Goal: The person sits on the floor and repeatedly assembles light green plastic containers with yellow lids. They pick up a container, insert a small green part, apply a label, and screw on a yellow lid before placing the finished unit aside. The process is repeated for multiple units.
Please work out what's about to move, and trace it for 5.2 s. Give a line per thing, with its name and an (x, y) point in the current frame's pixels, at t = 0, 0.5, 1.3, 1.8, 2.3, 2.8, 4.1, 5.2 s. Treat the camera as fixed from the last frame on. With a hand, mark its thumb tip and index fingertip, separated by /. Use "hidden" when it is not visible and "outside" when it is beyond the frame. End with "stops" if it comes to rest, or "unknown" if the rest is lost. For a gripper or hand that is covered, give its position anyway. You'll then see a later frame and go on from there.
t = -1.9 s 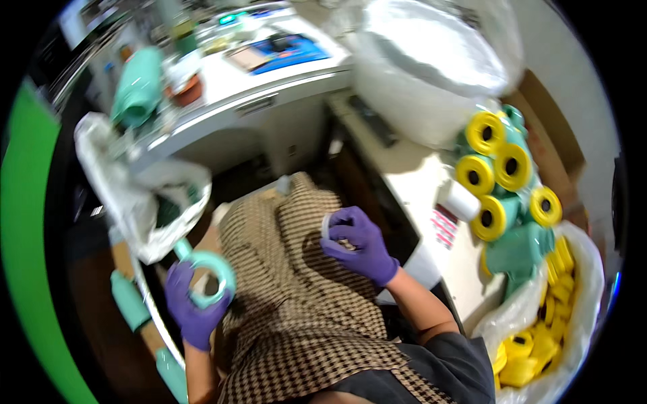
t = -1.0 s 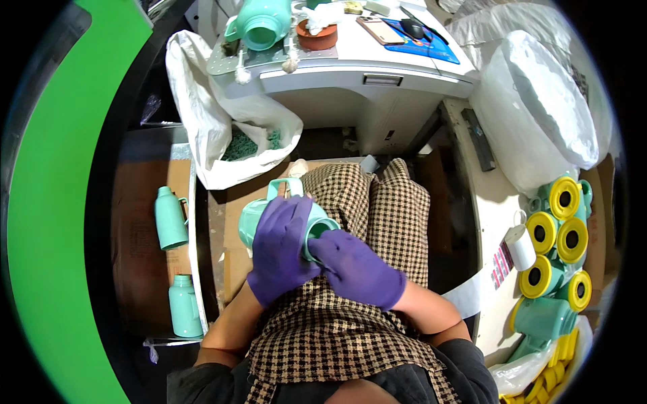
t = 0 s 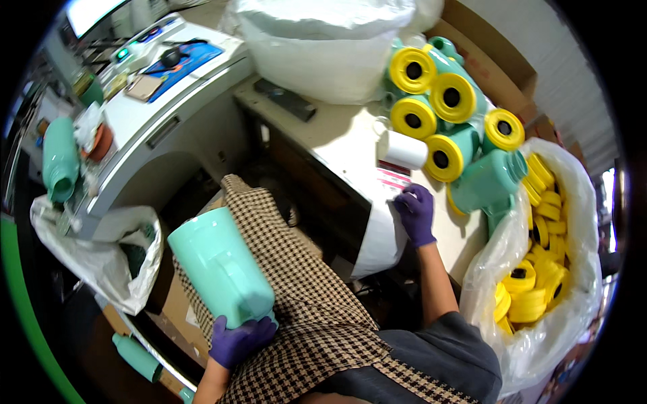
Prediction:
light green plastic flask shell: (222, 268) (232, 270) (181, 296) (72, 328) (57, 157) (59, 162) stops
light green plastic flask shell: (61, 159) (61, 159) (61, 159) (53, 189) (275, 264) (219, 322) (220, 335) (208, 262)
red and white label: hidden (219, 244) hidden hidden (236, 268) hidden hidden hidden
left hand: (250, 329)/(266, 320) (251, 321)/(268, 311) (209, 350)/(180, 344) (117, 366)/(101, 372) (87, 175)/(66, 168) (92, 194)/(69, 188) (182, 354)/(141, 310) (149, 300)/(147, 283)
right hand: (396, 201)/(399, 198) (218, 231)/(224, 229) (192, 186)/(186, 157) (92, 199)/(82, 199) (356, 241)/(348, 221) (285, 321)/(273, 293) (271, 355)/(234, 339) (526, 192)/(533, 180)

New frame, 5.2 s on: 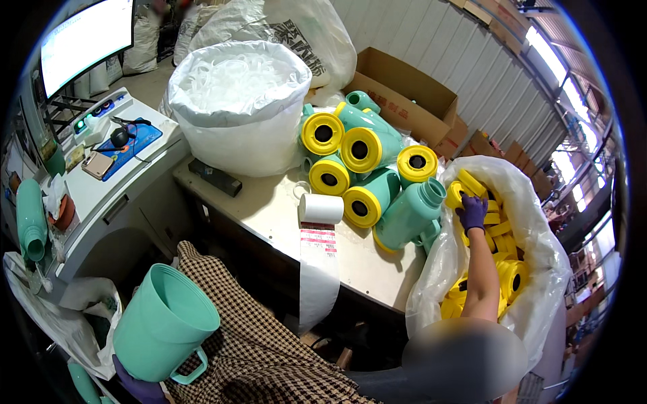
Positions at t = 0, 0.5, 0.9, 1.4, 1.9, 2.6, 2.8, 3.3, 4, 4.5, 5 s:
light green plastic flask shell: (165, 325) (159, 324) (128, 346) (134, 367) (155, 360) (169, 340) (177, 370) (406, 59) hidden hidden hidden
light green plastic flask shell: outside outside outside outside outside outside outside outside outside outside (161, 402)
yellow round lid: hidden (484, 142) (165, 289) (197, 298) (227, 320) (220, 280) (240, 326) (420, 46) hidden hidden hidden
left hand: (116, 359)/(113, 344) (112, 367)/(110, 350) (114, 374)/(117, 359) (120, 396)/(118, 376) (120, 376)/(125, 362) (141, 384)/(133, 370) outside/(100, 381) (164, 342)/(155, 323) outside outside outside
right hand: (460, 208)/(465, 195) (490, 147)/(496, 135) (195, 327)/(172, 275) (224, 318)/(198, 277) (231, 299)/(198, 250) (234, 298)/(212, 277) (229, 325)/(215, 312) (441, 89)/(426, 78) (246, 295)/(228, 275) (234, 324)/(219, 317) (169, 377)/(147, 319)

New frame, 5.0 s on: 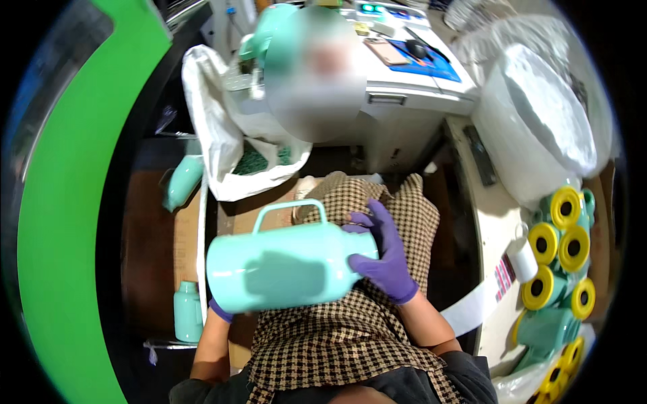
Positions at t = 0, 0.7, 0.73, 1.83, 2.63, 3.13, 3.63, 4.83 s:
light green plastic flask shell: (286, 266) (290, 238) (287, 237) (285, 237) (280, 251) (275, 253) (289, 246) (307, 228)
small green plastic piece: hidden hidden hidden hidden (443, 216) (279, 146) hidden hidden
left hand: (238, 264)/(239, 250) (336, 280)/(334, 240) (338, 283)/(341, 244) (346, 274)/(348, 250) (295, 277)/(280, 263) (292, 274)/(278, 259) (306, 271)/(294, 262) (319, 258)/(300, 209)
right hand: (347, 263)/(365, 203) (323, 287)/(323, 262) (326, 288)/(325, 264) (349, 276)/(354, 265) (378, 236)/(385, 212) (288, 166)/(292, 151) (304, 190)/(302, 157) (355, 271)/(358, 259)

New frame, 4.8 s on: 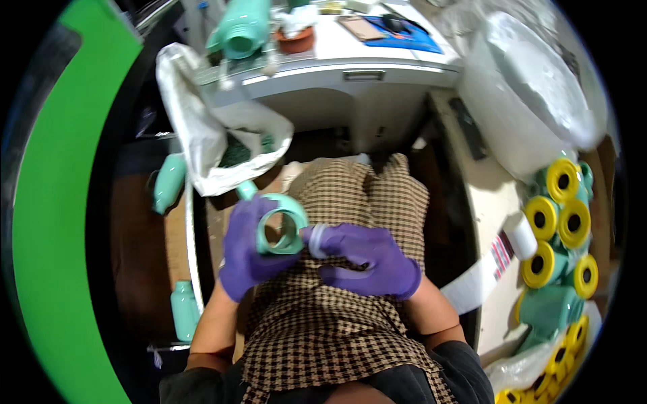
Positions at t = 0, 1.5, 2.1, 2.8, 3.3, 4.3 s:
light green plastic flask shell: (243, 25) (243, 25) (243, 25) (243, 25) (222, 56) (390, 290)
light green plastic flask shell: (277, 222) (354, 221) (350, 222) (271, 200) (134, 181) (256, 8)
red and white label: hidden (499, 268) (387, 201) hidden hidden hidden
left hand: (296, 252)/(267, 203) (329, 290)/(334, 289) (325, 288)/(341, 295) (275, 284)/(253, 259) (152, 247)/(127, 244) (318, 82)/(301, 42)
right hand: (331, 265)/(332, 252) (495, 272)/(500, 271) (404, 199)/(406, 200) (358, 125)/(362, 92) (261, 93)/(249, 84) (423, 294)/(426, 269)

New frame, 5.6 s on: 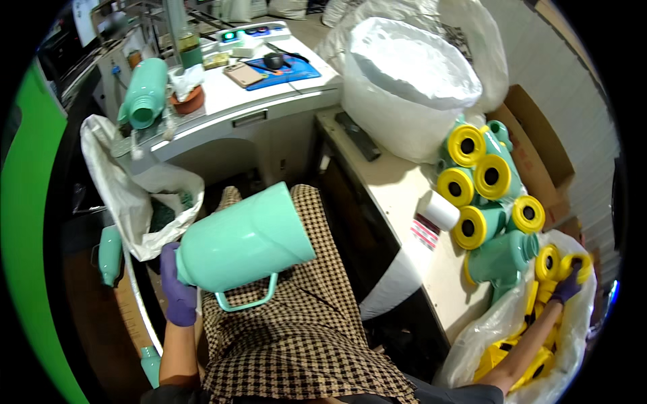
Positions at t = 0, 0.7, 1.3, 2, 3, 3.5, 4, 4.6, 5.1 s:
light green plastic flask shell: (246, 242) (224, 257) (256, 285) (266, 273) (282, 257) hidden hidden (497, 130) (497, 130)
light green plastic flask shell: (152, 367) (152, 367) (152, 367) (152, 367) (152, 367) (152, 367) (168, 378) (132, 342) (198, 270)
yellow round lid: (574, 268) (279, 216) (334, 277) (335, 259) (363, 242) (431, 184) (469, 146) (509, 131) (509, 131)
left hand: (176, 253)/(184, 248) (175, 280)/(179, 272) (174, 273)/(186, 269) (196, 273)/(200, 264) (197, 257)/(182, 228) (203, 289)/(199, 278) (159, 386)/(158, 398) (138, 339)/(145, 346) (188, 318)/(156, 296)
right hand: (577, 264)/(578, 260) (289, 262)/(280, 211) (339, 234)/(313, 190) (343, 239)/(341, 185) (365, 264)/(375, 221) unknown

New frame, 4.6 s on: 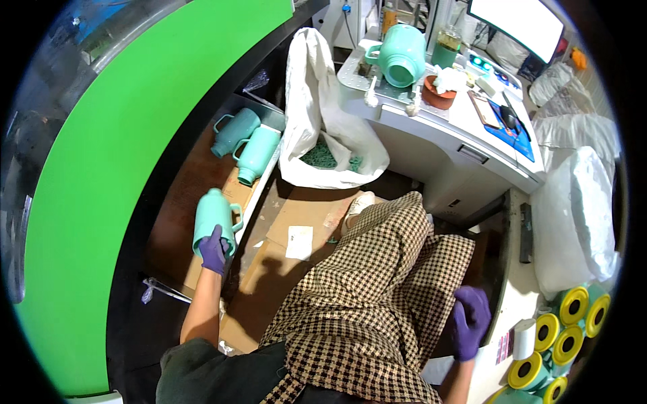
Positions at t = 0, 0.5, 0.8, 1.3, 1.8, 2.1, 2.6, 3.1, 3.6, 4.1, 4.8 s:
light green plastic flask shell: (214, 223) (411, 246) (400, 243) (393, 256) (390, 258) (414, 269) (433, 276) (442, 281) (387, 254) (359, 258) (388, 258)
small green plastic piece: hidden (417, 266) (370, 265) hidden hidden hidden hidden hidden (473, 356) (375, 185) hidden
left hand: (218, 225)/(218, 234) (298, 256)/(287, 215) (365, 283)/(376, 228) (374, 296)/(391, 272) (379, 304)/(401, 282) (388, 309)/(406, 287) (390, 301)/(421, 285) (406, 304)/(428, 292) (362, 274)/(359, 251) (339, 282)/(330, 269) (341, 268)/(329, 260)
right hand: (453, 307)/(457, 292) (387, 269)/(443, 231) (342, 298)/(398, 234) (353, 294)/(352, 283) (362, 298)/(360, 293) (362, 296)/(366, 290) (397, 295)/(400, 285) (396, 300)/(389, 301) (452, 337)/(460, 326) (372, 200)/(380, 186) (494, 301)/(497, 297)

